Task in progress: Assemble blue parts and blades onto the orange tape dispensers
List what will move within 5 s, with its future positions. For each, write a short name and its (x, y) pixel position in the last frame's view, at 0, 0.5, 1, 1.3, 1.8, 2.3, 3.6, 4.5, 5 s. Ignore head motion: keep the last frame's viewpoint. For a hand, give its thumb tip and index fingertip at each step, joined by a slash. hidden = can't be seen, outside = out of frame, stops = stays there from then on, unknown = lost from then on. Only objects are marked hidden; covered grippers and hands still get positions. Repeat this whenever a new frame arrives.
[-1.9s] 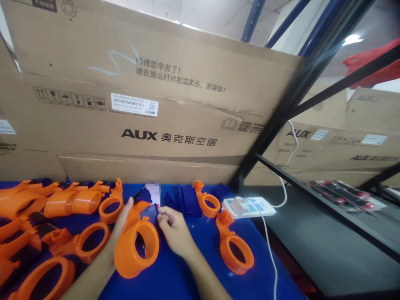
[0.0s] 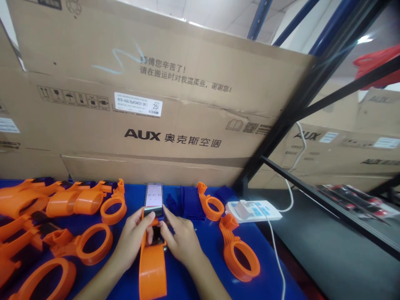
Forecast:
orange tape dispenser: (152, 260) (156, 255) (153, 258) (152, 263) (144, 265) (143, 256) (118, 242) (153, 269) (124, 258)
black plastic blade holder: (154, 213) (152, 212) (152, 212) (152, 214) (154, 216) (183, 210) (171, 226) hidden hidden
silver metal blade: hidden hidden hidden hidden hidden (145, 206) hidden (159, 220) (175, 205)
left hand: (155, 211)/(156, 217) (157, 212)/(158, 213) (158, 212)/(160, 212) (158, 214)/(159, 214) (153, 210)/(155, 217) (150, 207)/(152, 209) (122, 195)/(125, 193) (163, 224)/(163, 212) (126, 202)/(134, 200)
right hand: (163, 223)/(162, 202) (164, 225)/(160, 204) (164, 227)/(159, 207) (162, 224)/(160, 204) (163, 223)/(156, 213) (181, 208)/(178, 211) (167, 226)/(163, 219) (164, 221)/(162, 219) (180, 207)/(180, 212)

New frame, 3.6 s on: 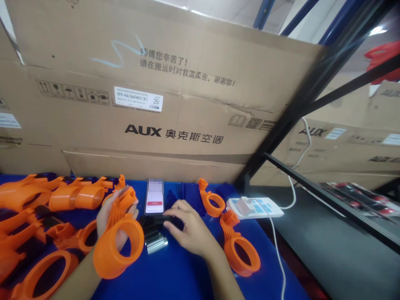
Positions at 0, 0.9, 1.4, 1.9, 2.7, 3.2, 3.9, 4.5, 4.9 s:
orange tape dispenser: (119, 236) (154, 263) (125, 251) (130, 256) (157, 213) (171, 198) (127, 202) (126, 198) (126, 198)
orange tape dispenser: (92, 195) (92, 195) (92, 195) (92, 195) (92, 195) (92, 195) (59, 198) (43, 193) (110, 240)
silver metal blade: hidden (160, 215) (176, 201) (160, 247) (150, 259) stops
left hand: (123, 191)/(125, 188) (164, 219)/(164, 207) (127, 197)/(135, 196) (135, 200)/(141, 200) (134, 196)/(138, 185) (114, 195)/(106, 182) (90, 197)/(97, 187) (83, 187)/(95, 182) (140, 237)/(152, 223)
right hand: (168, 221)/(163, 215) (165, 217)/(163, 214) (180, 203)/(181, 208) (155, 255)/(157, 251) (161, 228)/(164, 198) (170, 210)/(178, 189) (123, 214)/(129, 193) (132, 204)/(132, 196) (151, 199)/(155, 183)

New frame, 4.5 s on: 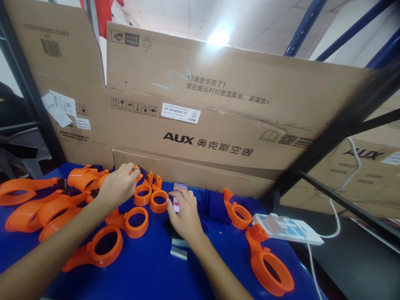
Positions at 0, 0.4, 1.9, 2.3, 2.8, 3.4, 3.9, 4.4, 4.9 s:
orange tape dispenser: (132, 177) (193, 210) (206, 217) (205, 218) (208, 218) (199, 216) (206, 227) (206, 224) (208, 228)
translucent blue plastic flap: hidden hidden (188, 211) (187, 212) (189, 210) (206, 201) (219, 201) hidden hidden
black plastic blade holder: hidden (195, 192) (186, 196) (186, 196) (183, 194) (181, 191) (186, 200) (188, 204) (187, 206)
left hand: (132, 179)/(139, 177) (182, 226)/(193, 216) (187, 198)/(187, 192) (186, 199)/(186, 193) (185, 197)/(186, 195) (177, 190)/(177, 198) (187, 201)/(183, 205) (188, 199)/(187, 203) (191, 207)/(189, 208)
right hand: (169, 200)/(168, 193) (187, 197)/(189, 185) (195, 206)/(185, 206) (195, 207)/(185, 207) (196, 205)/(190, 213) (211, 206)/(210, 192) (221, 203)/(223, 194) (195, 214)/(194, 198) (197, 215)/(195, 196)

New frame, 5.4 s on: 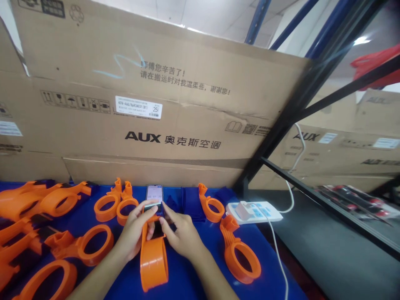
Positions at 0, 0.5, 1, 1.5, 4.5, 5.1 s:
orange tape dispenser: (153, 254) (159, 256) (157, 258) (156, 262) (130, 235) (135, 237)
black plastic blade holder: (153, 208) (153, 210) (153, 210) (155, 215) (169, 233) (164, 232)
silver metal blade: (152, 203) hidden hidden hidden (135, 190) (142, 192)
left hand: (157, 206)/(158, 203) (162, 212)/(160, 209) (160, 211)/(160, 210) (163, 212)/(163, 211) (130, 190)/(136, 188) (138, 193)/(143, 190)
right hand: (163, 220)/(161, 198) (166, 224)/(162, 202) (165, 224)/(161, 204) (164, 223)/(161, 212) (167, 237)/(166, 230) (160, 231)/(158, 229)

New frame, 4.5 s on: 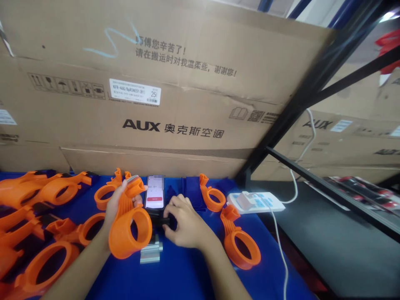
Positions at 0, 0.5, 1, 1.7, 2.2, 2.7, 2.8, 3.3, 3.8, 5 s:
orange tape dispenser: (130, 223) (135, 226) (152, 251) (135, 233) (110, 226) (111, 226) (111, 226) (117, 227) (138, 215) (119, 222)
silver metal blade: (133, 179) (141, 181) (161, 201) (182, 195) (177, 191) (137, 257) (142, 251) (143, 258) (144, 264) (144, 264)
left hand: (129, 180)/(136, 178) (137, 183)/(143, 181) (163, 203)/(165, 194) (142, 189)/(146, 189) (126, 182)/(130, 185) unknown
right hand: (167, 226)/(166, 219) (161, 220)/(159, 218) (166, 201)/(164, 201) (179, 193)/(176, 196) (181, 195)/(181, 198) (131, 265)/(133, 248) (135, 263)/(137, 238) (127, 270)/(126, 257) (155, 223)/(155, 196) (133, 231)/(136, 199)

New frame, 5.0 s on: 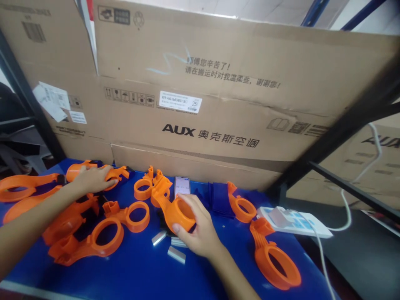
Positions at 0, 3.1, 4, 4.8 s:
orange tape dispenser: (175, 208) (117, 206) stops
orange tape dispenser: (111, 176) (103, 174) (197, 164) (231, 265)
large orange tape dispenser: (23, 187) (50, 170) (139, 260) (122, 260)
left hand: (118, 179)/(111, 170) (62, 152)/(59, 150) (133, 235)/(123, 238) (128, 237)/(122, 234)
right hand: (175, 222)/(178, 194) (117, 177)/(112, 167) (207, 168)/(210, 158) (237, 262)/(222, 251)

